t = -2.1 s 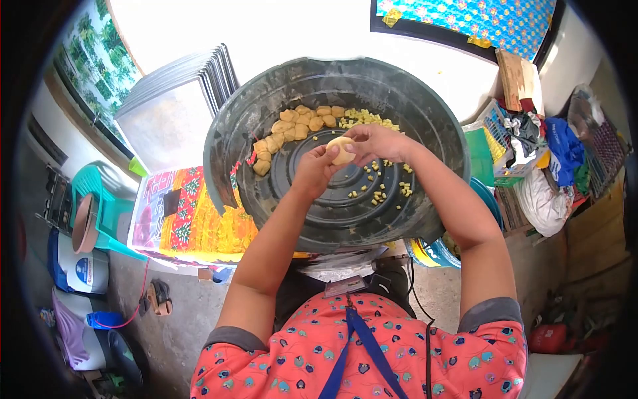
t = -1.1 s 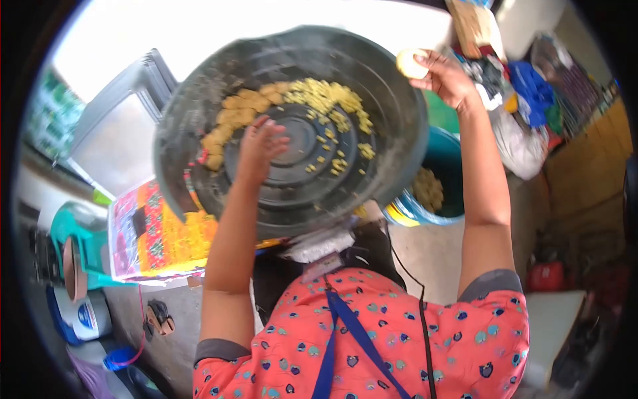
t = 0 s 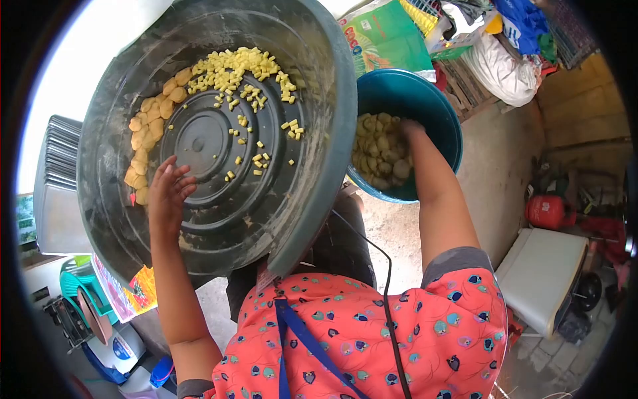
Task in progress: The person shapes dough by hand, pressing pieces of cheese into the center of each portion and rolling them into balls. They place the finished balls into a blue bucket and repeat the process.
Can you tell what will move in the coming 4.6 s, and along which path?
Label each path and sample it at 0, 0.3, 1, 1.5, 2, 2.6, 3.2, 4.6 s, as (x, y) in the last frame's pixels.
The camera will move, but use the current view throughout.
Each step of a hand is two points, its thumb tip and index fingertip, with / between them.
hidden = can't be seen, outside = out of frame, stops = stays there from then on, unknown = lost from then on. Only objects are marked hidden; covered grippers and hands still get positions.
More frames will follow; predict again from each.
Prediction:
pale yellow dough ball: hidden hidden (129, 153) (119, 175) (128, 178) (131, 181) (138, 180) (130, 193)
right hand: (400, 132)/(402, 122) (403, 134)/(404, 125) (114, 146)/(124, 133) (115, 164)/(115, 157) (120, 167)/(123, 158) (122, 183)/(124, 169) (135, 188)/(140, 169) (135, 198)/(134, 185)

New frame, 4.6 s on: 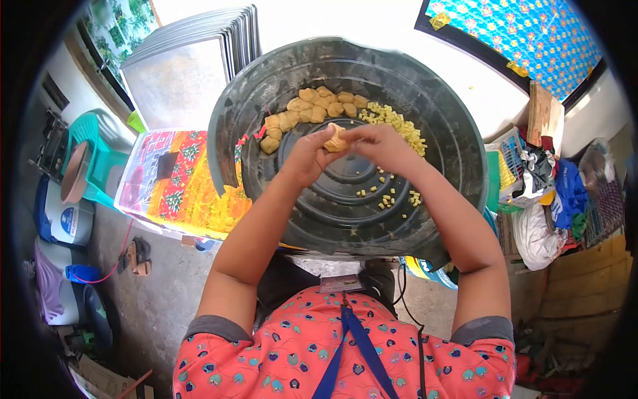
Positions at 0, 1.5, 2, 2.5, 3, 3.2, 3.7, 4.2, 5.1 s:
pale yellow dough ball: (336, 139) (350, 132) (353, 120) (351, 121) (345, 126) (353, 131) (357, 131) (350, 131) (347, 133)
left hand: (333, 132)/(343, 130) (335, 130)/(342, 131) (350, 138)/(348, 118) (344, 133)/(350, 127) (342, 129)/(352, 130) (348, 131)/(360, 134) (343, 129)/(354, 127) (338, 131)/(349, 125) (347, 141)/(354, 125)
right hand: (350, 147)/(347, 138) (356, 142)/(355, 132) (353, 131)/(355, 122) (350, 135)/(351, 126) (355, 129)/(358, 120) (365, 122)/(363, 118) (362, 141)/(361, 130) (359, 139)/(359, 128) (358, 145)/(356, 126)

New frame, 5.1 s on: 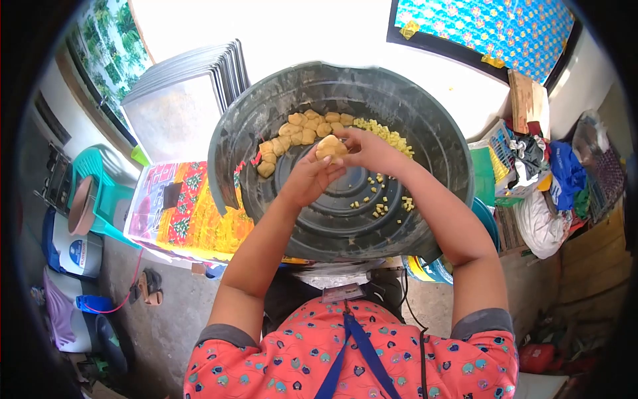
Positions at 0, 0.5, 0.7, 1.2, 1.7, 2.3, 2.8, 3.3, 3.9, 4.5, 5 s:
pale yellow dough ball: (330, 149) (339, 155) (367, 140) (491, 218) hidden hidden hidden hidden hidden hidden hidden
pale yellow dough ball: hidden hidden hidden hidden hidden hidden hidden hidden hidden (497, 195) (359, 149)
left hand: (329, 156)/(335, 141) (342, 159)/(336, 140) (349, 168)/(345, 146) (360, 183)/(360, 169) (357, 182)/(354, 171) (352, 190)/(351, 176) (352, 191)/(351, 177) (352, 192)/(351, 180) (352, 192)/(351, 181) (370, 179)/(368, 167) (348, 138)/(358, 144)
right hand: (340, 158)/(338, 141) (342, 161)/(343, 148) (367, 143)/(366, 129) (493, 216)/(492, 209) (479, 196)/(481, 192) (455, 247)/(456, 248) (455, 254)/(458, 252) (454, 253)/(458, 254) (455, 242)/(455, 244) (509, 192)/(503, 185) (357, 134)/(353, 135)

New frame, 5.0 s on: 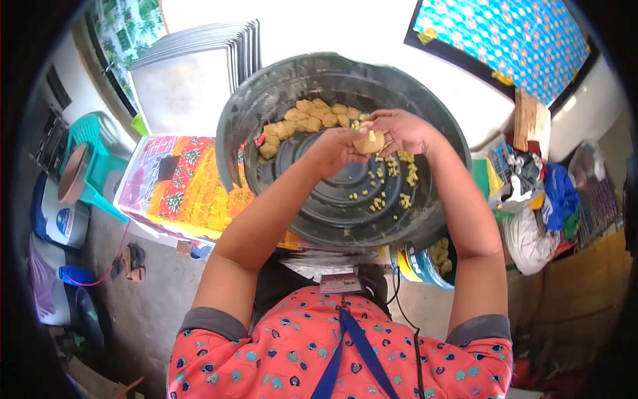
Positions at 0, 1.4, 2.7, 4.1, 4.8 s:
pale yellow dough ball: (370, 140) (347, 152) (349, 157) (352, 139) (351, 131)
left hand: (361, 128)/(369, 135) (344, 153)/(350, 146) (345, 143)/(356, 148) (345, 145)/(347, 146) (339, 135)/(348, 136)
right hand: (371, 125)/(366, 126) (353, 149)/(352, 143) (353, 159)/(358, 147) (359, 137)/(357, 134) (358, 139)/(352, 123)

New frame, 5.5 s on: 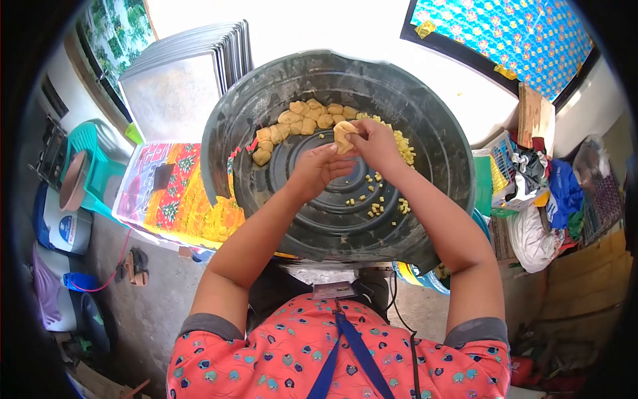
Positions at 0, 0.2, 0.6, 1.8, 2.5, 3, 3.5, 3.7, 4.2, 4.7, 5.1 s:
pale yellow dough ball: (344, 137) (337, 138) (327, 138) (335, 143) (337, 145) (338, 152) (338, 148) (341, 143) (393, 110) (480, 249) hidden
left hand: (335, 145)/(347, 145) (332, 143)/(344, 144) (330, 143)/(336, 140) (333, 146)/(339, 136) (329, 139)/(343, 133) (336, 146)/(346, 140) (319, 132)/(337, 128) (334, 145)/(339, 142) (333, 143)/(340, 142) (356, 167)/(357, 162) (344, 164)/(343, 163)
right hand: (349, 136)/(350, 128) (345, 141)/(345, 133) (341, 145)/(339, 135) (345, 146)/(349, 147) (350, 140)/(346, 144) (345, 146)/(345, 147) (345, 157)/(342, 144) (346, 147)/(344, 141) (403, 109)/(396, 108) (490, 242)/(486, 245) (493, 232)/(492, 236)

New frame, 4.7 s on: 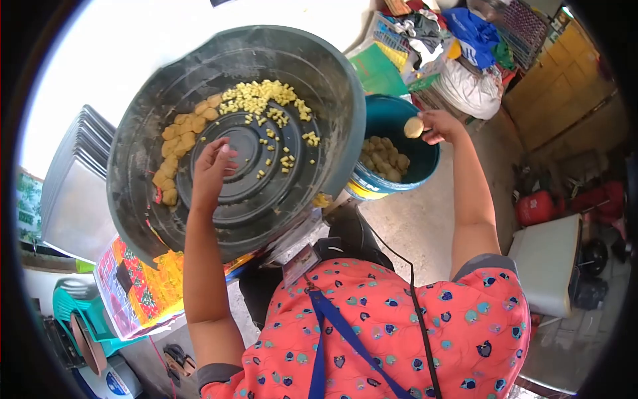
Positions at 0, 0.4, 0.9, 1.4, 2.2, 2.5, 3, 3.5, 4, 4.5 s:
pale yellow dough piece: hidden hidden hidden hidden (363, 58) (390, 81) hidden hidden hidden hidden
left hand: (225, 147)/(228, 141) (219, 151)/(221, 150) (209, 156)/(215, 162) (218, 152)/(221, 159) (224, 156)/(230, 153) (228, 158)/(231, 155) (240, 162)/(239, 160) (239, 166)/(238, 163) (239, 170)/(237, 168) (241, 104)/(243, 96)
right hand: (418, 115)/(418, 120) (416, 104)/(418, 108) (381, 140)/(387, 138) (389, 137)/(390, 139) (376, 63)/(370, 49) (402, 88)/(397, 77) (413, 77)/(408, 69) (389, 117)/(391, 121) (383, 139)/(386, 139) (305, 44)/(307, 32)

